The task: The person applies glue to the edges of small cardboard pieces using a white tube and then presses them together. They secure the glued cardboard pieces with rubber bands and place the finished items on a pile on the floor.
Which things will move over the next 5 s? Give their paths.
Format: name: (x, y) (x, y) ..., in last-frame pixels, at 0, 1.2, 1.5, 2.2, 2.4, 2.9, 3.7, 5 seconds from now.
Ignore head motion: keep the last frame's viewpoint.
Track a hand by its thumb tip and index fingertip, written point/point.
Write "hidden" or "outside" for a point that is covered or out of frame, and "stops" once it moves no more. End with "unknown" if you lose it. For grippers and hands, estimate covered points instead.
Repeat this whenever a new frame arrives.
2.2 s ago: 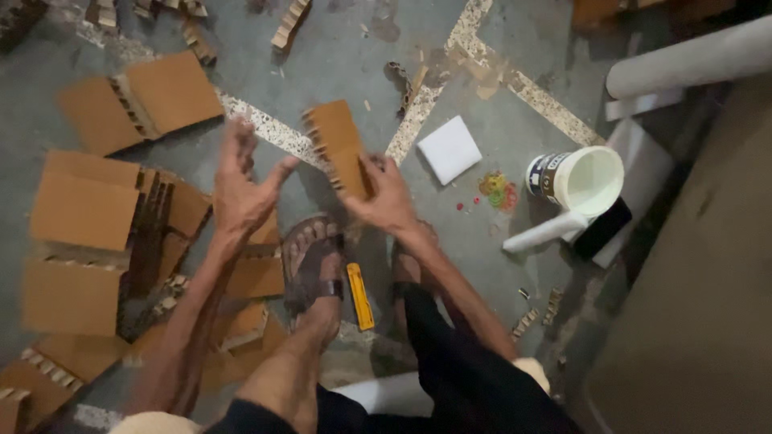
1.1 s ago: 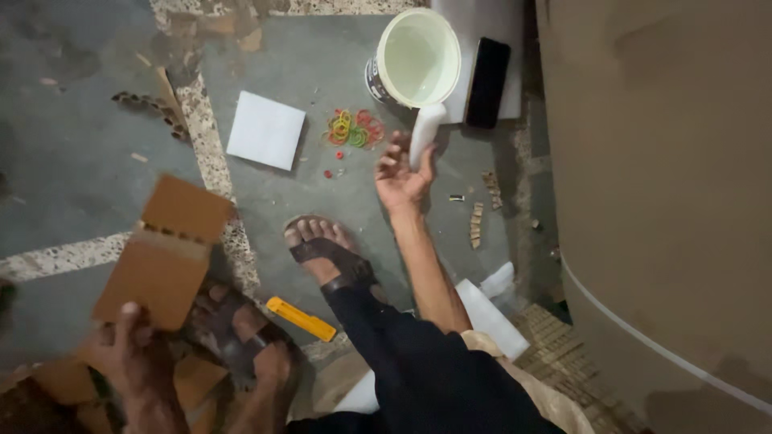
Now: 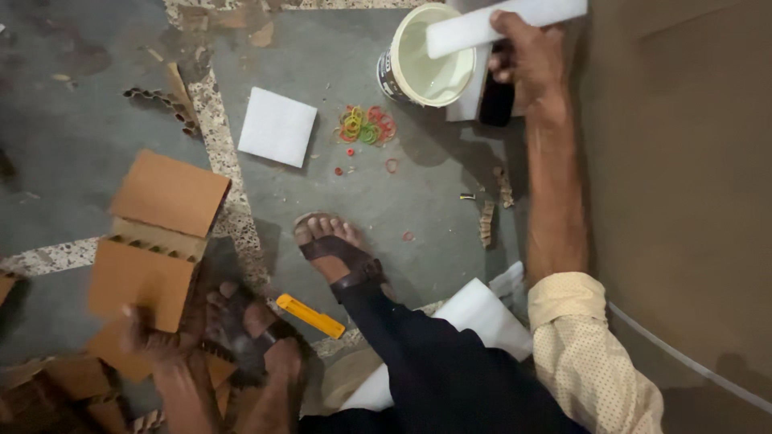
hinged honeycomb cardboard piece: (157, 239) (220, 205) (248, 223) (208, 221) (202, 219) (231, 235) (229, 232) (126, 150)
white foam strip: (507, 20) (324, 239) (307, 213) (338, 247) (376, 261) (295, 284) (308, 259) (415, 175)
left hand: (145, 297)/(157, 270) (234, 277)/(229, 246) (261, 283)/(260, 260) (214, 295)/(215, 266) (211, 281)/(207, 257) (250, 271)/(236, 249) (252, 266)/(227, 253) (113, 251)/(23, 272)
right hand: (497, 21)/(496, 24) (291, 235)/(289, 216) (266, 208)/(262, 184) (312, 240)/(307, 225) (323, 254)/(327, 232) (262, 257)/(257, 241) (263, 255)/(260, 246) (374, 189)/(393, 176)

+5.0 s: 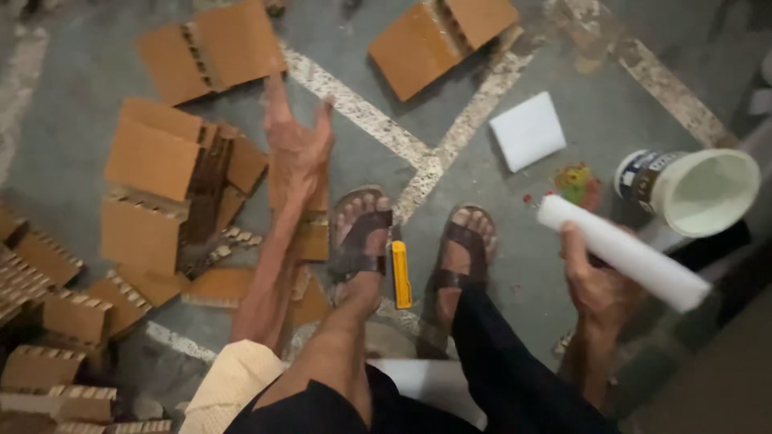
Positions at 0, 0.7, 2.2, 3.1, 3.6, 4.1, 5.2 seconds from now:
hinged honeycomb cardboard piece: (207, 53) hidden (468, 152) (468, 194) (474, 176) (460, 173) (448, 186)
white foam strip: (622, 251) (748, 243) (771, 243) (606, 244) (570, 283) (562, 294) (589, 220)
left hand: (328, 103)/(270, 66) (293, 165)/(244, 131) (398, 183)/(402, 156) (428, 235)/(438, 209) (416, 219)/(426, 196) (449, 214)/(447, 189) (453, 217)/(452, 197)
right hand: (565, 230)/(583, 233) (697, 219)/(734, 217) (767, 239)/(746, 247) (558, 208)/(582, 190) (524, 252)/(540, 245) (519, 248)/(537, 232) (532, 190)/(555, 179)

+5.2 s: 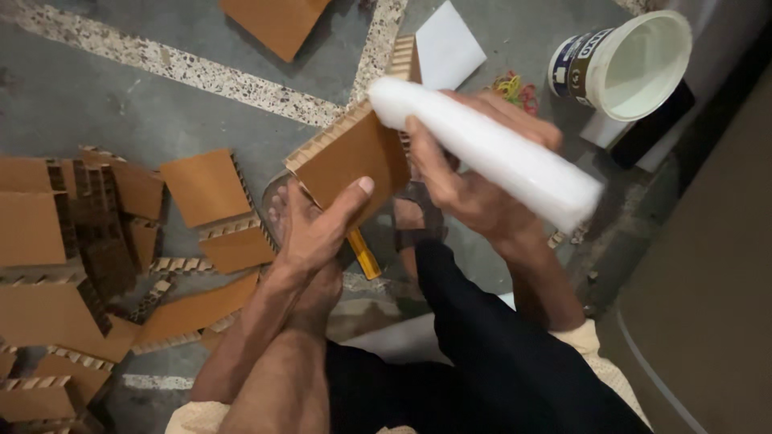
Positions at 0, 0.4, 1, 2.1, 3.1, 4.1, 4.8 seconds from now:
hinged honeycomb cardboard piece: (359, 147) (383, 91) (433, 1) stops
hinged honeycomb cardboard piece: (217, 215) (217, 215) (217, 215) (224, 226) (354, 122) (359, 137) (347, 130)
white foam strip: (485, 149) (513, 209) (700, 100) (670, 98) (497, 201) (484, 214) (455, 216)
left hand: (363, 182)/(360, 159) (377, 129)/(362, 100) (222, 188)/(161, 160) (238, 212)/(190, 169) (314, 185)/(312, 151) (327, 204)/(332, 175) (347, 178)/(342, 148)
right hand: (420, 133)/(437, 114) (458, 194)/(471, 184) (648, 94)/(686, 84) (669, 102)/(678, 102) (434, 188)/(451, 166) (436, 201)/(441, 181) (402, 178)/(411, 156)

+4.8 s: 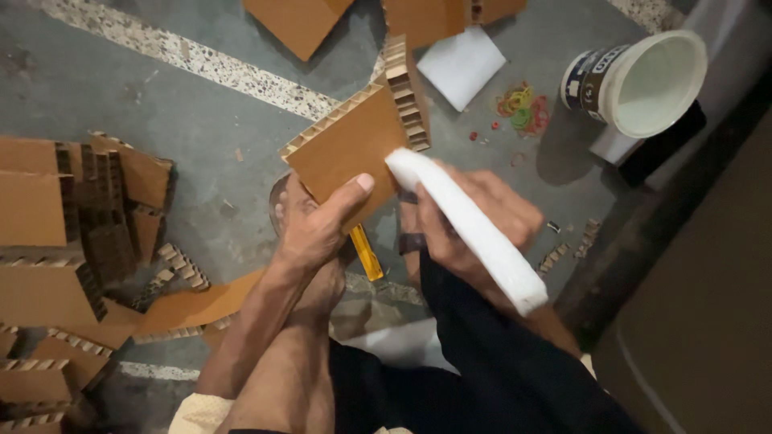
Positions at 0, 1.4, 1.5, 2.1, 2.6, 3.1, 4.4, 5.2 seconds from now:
hinged honeycomb cardboard piece: (364, 133) (350, 132) (335, 117) (435, 4) stops
hinged honeycomb cardboard piece: (39, 251) (39, 251) (39, 251) (39, 251) (39, 251) (35, 256) (332, 155) (362, 193)
white foam strip: (470, 224) (459, 215) (474, 215) (654, 147) (672, 86) (676, 86) (465, 197) (486, 180)
left hand: (362, 180)/(359, 151) (350, 177)/(350, 155) (325, 164)/(324, 135) (188, 229)/(151, 211) (93, 281)/outside (111, 285)/outside (302, 204)/(306, 167) (350, 227)/(355, 192)
right hand: (420, 184)/(430, 163) (420, 211)/(426, 199) (428, 212)/(440, 199) (604, 137)/(639, 133) (648, 107)/(668, 88) (649, 103)/(662, 96) (423, 197)/(435, 175) (415, 162)/(433, 147)

